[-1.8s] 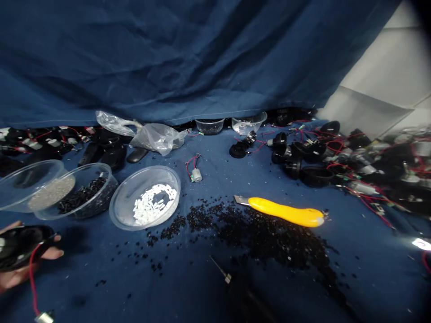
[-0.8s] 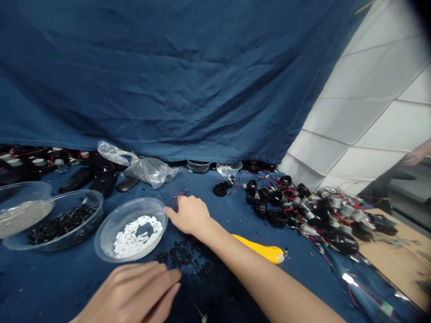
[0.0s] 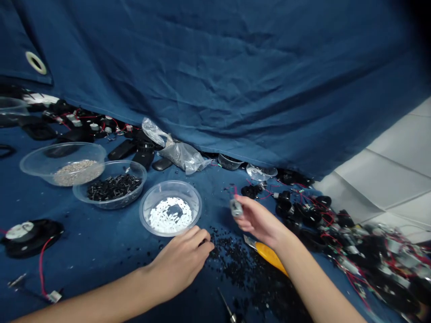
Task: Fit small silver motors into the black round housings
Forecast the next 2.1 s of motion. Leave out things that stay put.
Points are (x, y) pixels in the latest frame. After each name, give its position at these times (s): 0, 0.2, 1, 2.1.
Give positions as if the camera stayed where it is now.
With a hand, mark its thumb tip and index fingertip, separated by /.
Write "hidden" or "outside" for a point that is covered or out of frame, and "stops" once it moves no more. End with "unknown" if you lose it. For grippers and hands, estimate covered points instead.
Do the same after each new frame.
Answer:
small silver motor with red and black wires: (236, 209) (274, 255) (284, 264) (263, 257)
right hand: (230, 196)/(235, 213) (267, 227)/(256, 247) (281, 233)/(278, 243) (271, 250)/(256, 235)

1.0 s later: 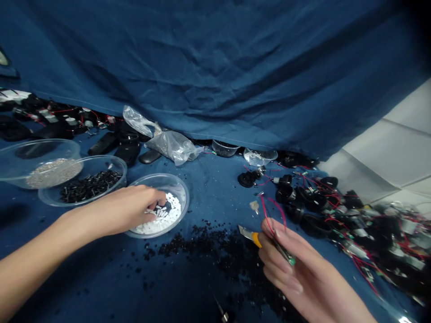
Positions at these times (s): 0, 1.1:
small silver motor with red and black wires: (283, 252) (261, 245)
right hand: (274, 229)/(270, 240) (261, 252)/(246, 231)

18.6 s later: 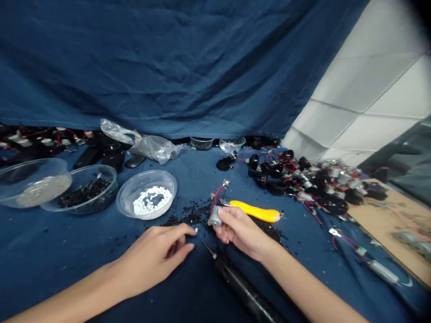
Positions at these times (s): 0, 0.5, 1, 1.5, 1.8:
small silver motor with red and black wires: (215, 216) (230, 220) (222, 224) (222, 228) (227, 225)
right hand: (218, 211)/(215, 227) (234, 216)/(223, 222) (217, 233)/(218, 236) (219, 228)/(220, 238) (227, 219)/(229, 238)

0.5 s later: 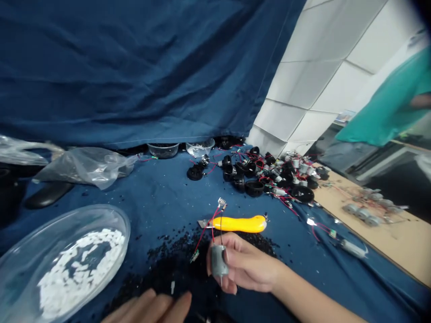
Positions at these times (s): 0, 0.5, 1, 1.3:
small silver motor with red and black wires: (219, 260) (208, 269) (210, 282) (216, 272)
tiny white plastic piece: (172, 287) (173, 290) (173, 293) (176, 301)
right hand: (224, 255)/(209, 262) (204, 297)/(206, 289) (206, 291)/(209, 298) (216, 267)/(222, 290)

